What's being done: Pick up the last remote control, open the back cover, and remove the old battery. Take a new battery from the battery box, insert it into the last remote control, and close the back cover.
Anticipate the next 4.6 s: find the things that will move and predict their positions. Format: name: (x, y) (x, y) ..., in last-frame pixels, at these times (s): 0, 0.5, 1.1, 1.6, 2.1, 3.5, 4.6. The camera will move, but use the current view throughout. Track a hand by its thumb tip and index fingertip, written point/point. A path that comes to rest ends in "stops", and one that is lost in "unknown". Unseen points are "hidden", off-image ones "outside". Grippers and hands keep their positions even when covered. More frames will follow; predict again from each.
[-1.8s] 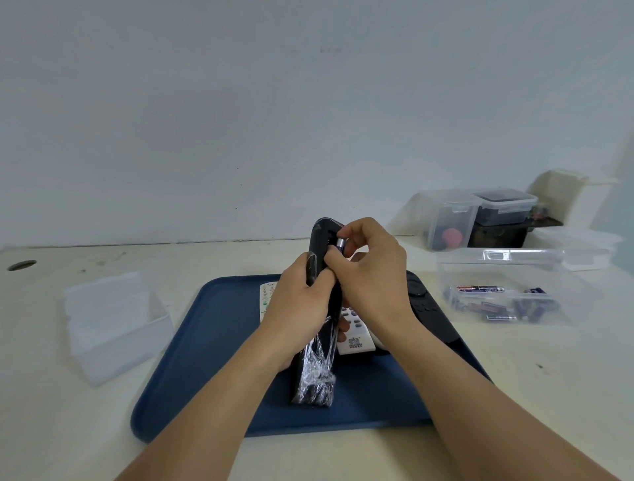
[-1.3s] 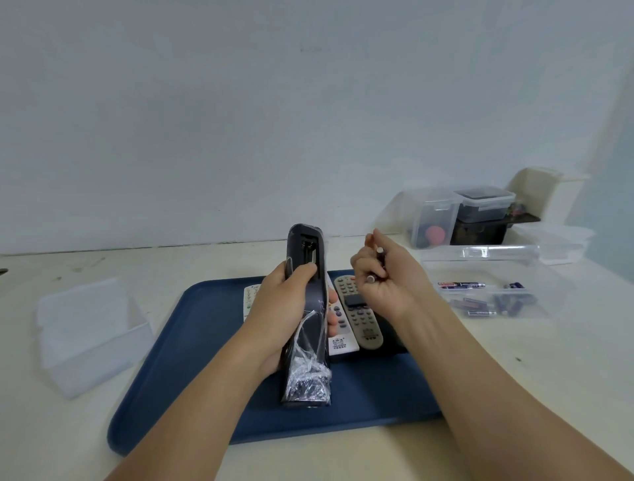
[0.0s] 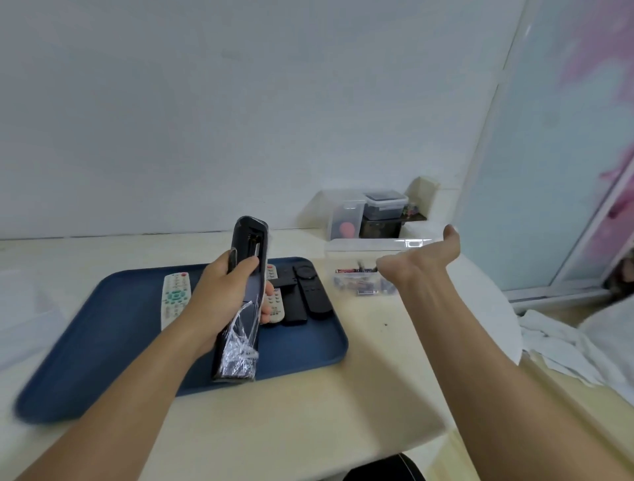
long black remote in plastic wrap: (244, 300) (158, 291) outside outside outside outside outside
frosted white plastic box with hinged lid: (22, 322) (22, 322) (22, 322) (16, 299) (26, 318) outside outside
left hand: (256, 257)/(262, 266) (166, 244)/(177, 252) outside outside outside outside outside
right hand: (438, 213)/(396, 228) (227, 253)/(219, 255) (39, 309)/(21, 315) (12, 323)/outside outside outside outside

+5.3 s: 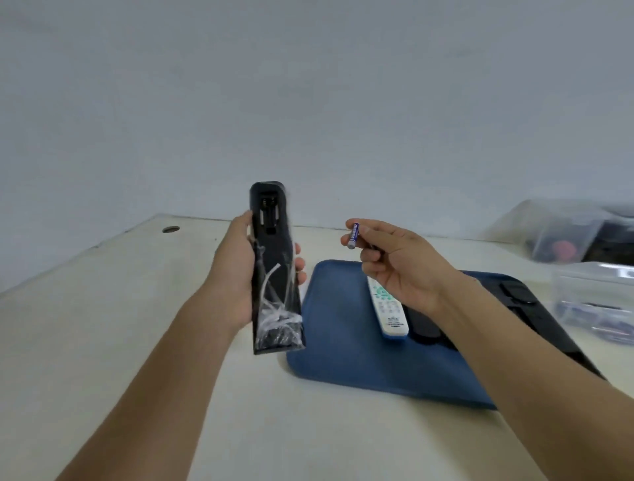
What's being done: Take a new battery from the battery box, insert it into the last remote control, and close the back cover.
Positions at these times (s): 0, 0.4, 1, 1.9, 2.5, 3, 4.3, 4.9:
long black remote in plastic wrap: (274, 269) (405, 299) (419, 308) (414, 304) (424, 310) (426, 315) (418, 307) (417, 307)
purple AAA battery: (354, 236) (442, 254) (449, 246) (427, 250) (434, 253) (433, 257) (429, 250) (431, 255)
purple AAA battery: hidden hidden (481, 242) (461, 267) (481, 262) (467, 265) (461, 240) (445, 249)
left hand: (260, 210)/(291, 235) (407, 247)/(433, 274) (419, 258)/(442, 289) (415, 253)/(432, 275) (438, 254)/(445, 272) (439, 268)/(446, 275) (430, 255)/(435, 267) (432, 260)/(434, 271)
right hand: (360, 232)/(345, 228) (456, 252)/(451, 250) (462, 235)/(463, 235) (425, 261)/(430, 259) (430, 268)/(450, 253) (429, 262)/(458, 266) (464, 235)/(468, 227) (444, 245)/(455, 244)

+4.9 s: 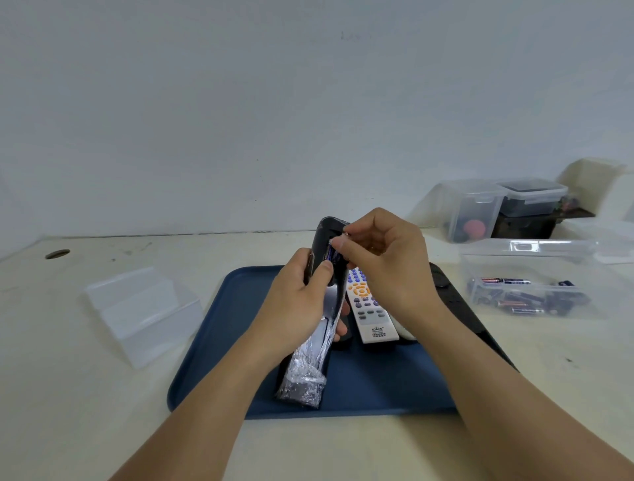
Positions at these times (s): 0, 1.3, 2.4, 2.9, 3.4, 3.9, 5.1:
long black remote in plastic wrap: (319, 312) (320, 316) (324, 314) (322, 298) (338, 309) stops
black battery cover: hidden hidden (394, 264) (340, 238) (339, 239) (337, 241) (351, 231)
purple AAA battery: (329, 253) (321, 254) (329, 254) (320, 241) hidden hidden hidden
purple AAA battery: (340, 245) (328, 255) (337, 255) (326, 243) hidden hidden hidden
left hand: (329, 258)/(334, 269) (329, 262)/(331, 271) (329, 263)/(337, 270) (341, 262)/(331, 241) (359, 269)/(345, 246) (347, 257)/(348, 255) (357, 270)/(362, 245)
right hand: (339, 240)/(348, 238) (337, 249)/(323, 244) (402, 275)/(399, 267) (349, 258)/(343, 238) (334, 250)/(347, 270) (338, 241)/(351, 243) (348, 226)/(344, 224)

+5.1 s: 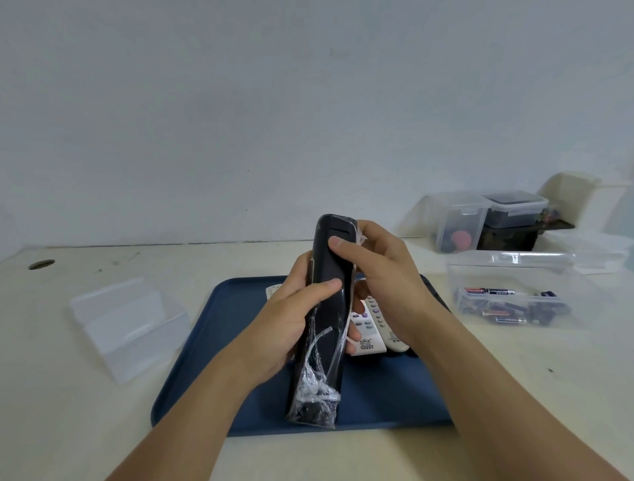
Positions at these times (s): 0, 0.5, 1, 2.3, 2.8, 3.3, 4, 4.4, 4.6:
long black remote in plastic wrap: (326, 320) (324, 318) (330, 319) (321, 309) (325, 312) (326, 317) (323, 320) (316, 316) (308, 309)
black battery cover: (338, 244) (331, 242) (334, 246) (360, 234) (331, 247) (334, 243) (328, 244) (331, 243) (327, 239)
left hand: (343, 282)/(349, 257) (338, 275)/(343, 249) (345, 284)/(336, 242) (333, 269)/(321, 236) (332, 284)/(322, 233) (349, 280)/(335, 239) (330, 271)/(335, 252) (324, 268)/(335, 261) (317, 266)/(326, 251)
right hand: (334, 239)/(331, 237) (327, 247)/(335, 204) (324, 252)/(334, 214) (355, 260)/(370, 276) (324, 255)/(354, 275) (324, 248)/(355, 272) (323, 252)/(346, 271) (329, 244)/(326, 250) (320, 243)/(323, 245)

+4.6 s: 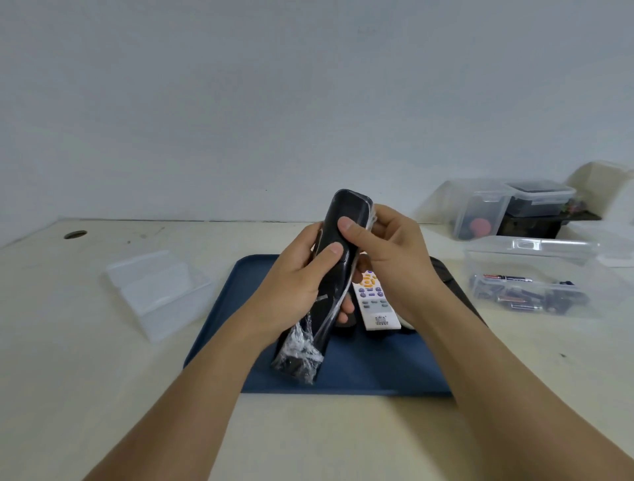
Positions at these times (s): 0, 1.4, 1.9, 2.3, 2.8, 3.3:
long black remote in plastic wrap: (327, 287) (255, 303) stops
frosted white plastic box with hinged lid: (158, 294) (177, 280) (173, 318) (196, 310) (174, 292) (174, 292)
clear lidded box of batteries: (530, 281) (530, 281) (530, 281) (530, 281) (530, 281) (547, 290)
left hand: (339, 243)/(348, 230) (142, 293)/(149, 248) (144, 351)/(158, 275) (161, 319)/(169, 269) (400, 238)/(393, 194) (524, 318)/(504, 254)
right hand: (343, 221)/(345, 224) (226, 335)/(233, 310) (154, 324)/(168, 280) (174, 307)/(182, 274) (502, 186)/(509, 188) (521, 310)/(519, 252)

